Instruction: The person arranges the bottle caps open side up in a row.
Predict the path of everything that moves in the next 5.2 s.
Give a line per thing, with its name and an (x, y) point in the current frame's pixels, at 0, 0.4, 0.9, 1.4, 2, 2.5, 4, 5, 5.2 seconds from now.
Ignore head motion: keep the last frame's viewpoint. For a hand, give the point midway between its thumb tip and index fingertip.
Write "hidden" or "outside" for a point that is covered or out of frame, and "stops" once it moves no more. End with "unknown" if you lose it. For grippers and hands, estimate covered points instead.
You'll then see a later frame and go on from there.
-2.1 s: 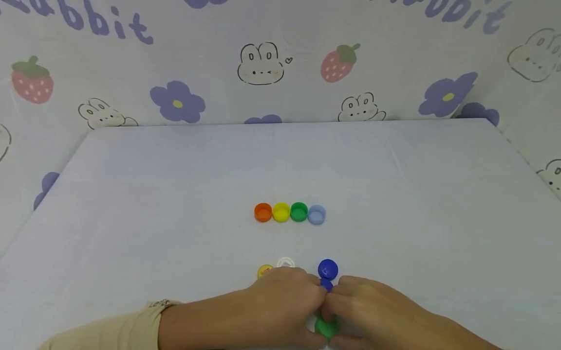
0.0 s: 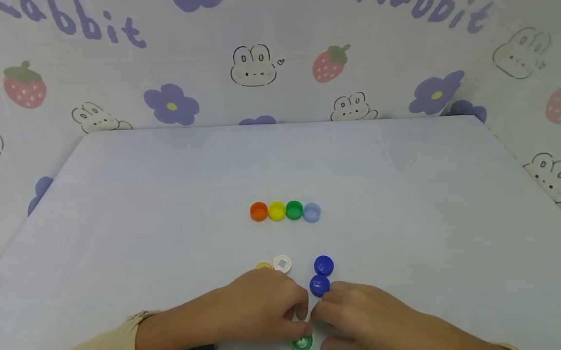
green bottle cap: (302, 342) (301, 340) (308, 333) (312, 315) (318, 283) (326, 228) (327, 213) stops
left hand: (307, 316) (306, 328) (307, 322) (309, 305) (314, 274) (322, 225) (323, 213) (313, 261) (313, 260)
right hand: (318, 318) (309, 335) (310, 320) (315, 303) (322, 275) (330, 226) (332, 209) (326, 265) (325, 265)

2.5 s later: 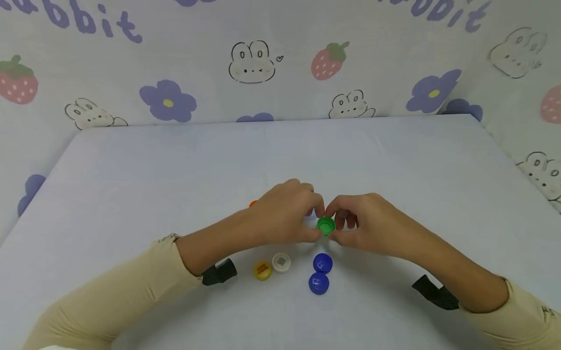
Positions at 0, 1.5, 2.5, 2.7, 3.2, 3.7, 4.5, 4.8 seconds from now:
green bottle cap: (326, 227) (327, 211) stops
dark blue bottle cap: (323, 263) (323, 263) (322, 263) (322, 263) (327, 263) (322, 262) (320, 262) (322, 252)
left hand: (321, 223) (322, 211) (312, 258) (312, 258) (316, 258) (316, 257) (317, 258) (321, 245)
right hand: (329, 224) (330, 207) (325, 262) (324, 263) (324, 262) (320, 259) (323, 257) (323, 243)

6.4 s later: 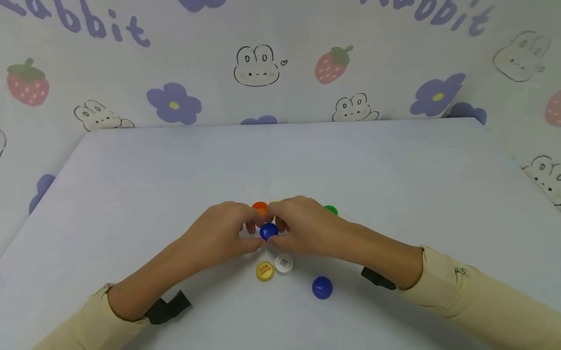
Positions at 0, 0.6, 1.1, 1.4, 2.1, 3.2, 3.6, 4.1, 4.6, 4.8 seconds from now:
dark blue bottle cap: (269, 231) (258, 226) stops
white bottle cap: (284, 263) (284, 263) (284, 263) (284, 263) (281, 266) (282, 265) (285, 263) (289, 271) (292, 271) (293, 270)
left hand: (269, 232) (257, 228) (255, 238) (274, 255) (284, 261) (287, 262) (286, 257) (284, 259) (289, 268) (290, 267)
right hand: (275, 228) (265, 221) (273, 223) (293, 249) (291, 260) (291, 259) (290, 256) (292, 258) (296, 267) (296, 266)

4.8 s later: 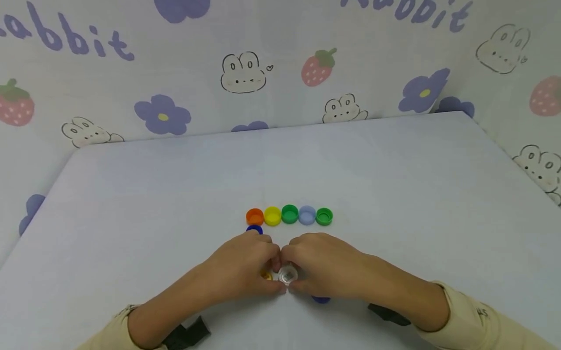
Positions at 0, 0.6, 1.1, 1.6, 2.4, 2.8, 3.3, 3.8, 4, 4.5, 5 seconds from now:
white bottle cap: (288, 275) (280, 243) (276, 232) stops
dark blue bottle cap: (322, 298) (322, 298) (322, 298) (322, 298) (322, 298) (322, 298) (320, 289) (317, 290) (315, 291) (311, 290) (309, 291)
left hand: (286, 272) (277, 242) (274, 233) (274, 234) (275, 234) (300, 277) (304, 284) stops
right hand: (291, 271) (284, 241) (280, 232) (282, 232) (302, 243) (313, 277) (313, 286) (313, 286) (312, 286) (307, 284) (310, 288)

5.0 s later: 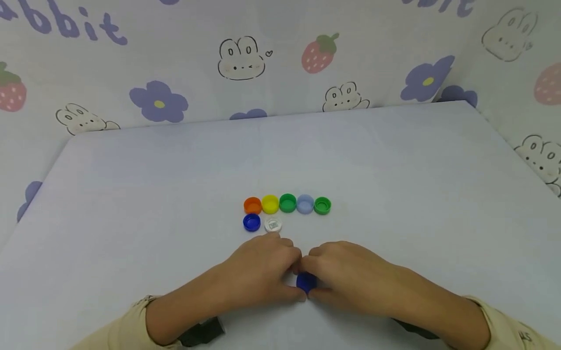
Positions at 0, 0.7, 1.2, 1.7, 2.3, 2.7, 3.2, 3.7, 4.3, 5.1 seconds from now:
dark blue bottle cap: (306, 282) (305, 275) (304, 271) (302, 272) (303, 276) (303, 278) (303, 276) (303, 279) (303, 280) (303, 269)
left hand: (303, 276) (302, 273) (297, 263) (298, 268) (300, 272) (301, 273) (300, 271) (301, 273) (301, 274) (299, 264)
right hand: (307, 278) (311, 274) (308, 259) (307, 266) (307, 272) (307, 272) (307, 272) (306, 273) (307, 274) (305, 265)

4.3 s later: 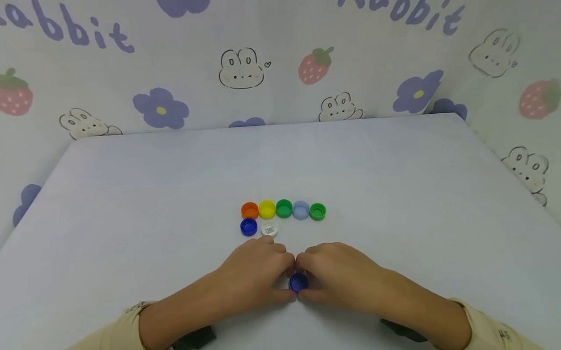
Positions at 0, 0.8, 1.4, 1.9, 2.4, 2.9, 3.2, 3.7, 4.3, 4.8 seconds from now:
dark blue bottle cap: (298, 283) (298, 272) (291, 228) stops
yellow bottle cap with red print: hidden hidden (256, 271) (256, 271) (256, 271) (256, 271) (256, 274) (256, 272) (270, 280) (268, 275)
left hand: (296, 277) (295, 267) (289, 229) (284, 226) (280, 232) (256, 271) (259, 268) (263, 265) (273, 278) (271, 271)
right hand: (302, 277) (301, 268) (294, 228) (292, 222) (295, 223) (276, 267) (266, 271) (261, 268) (272, 280) (273, 269)

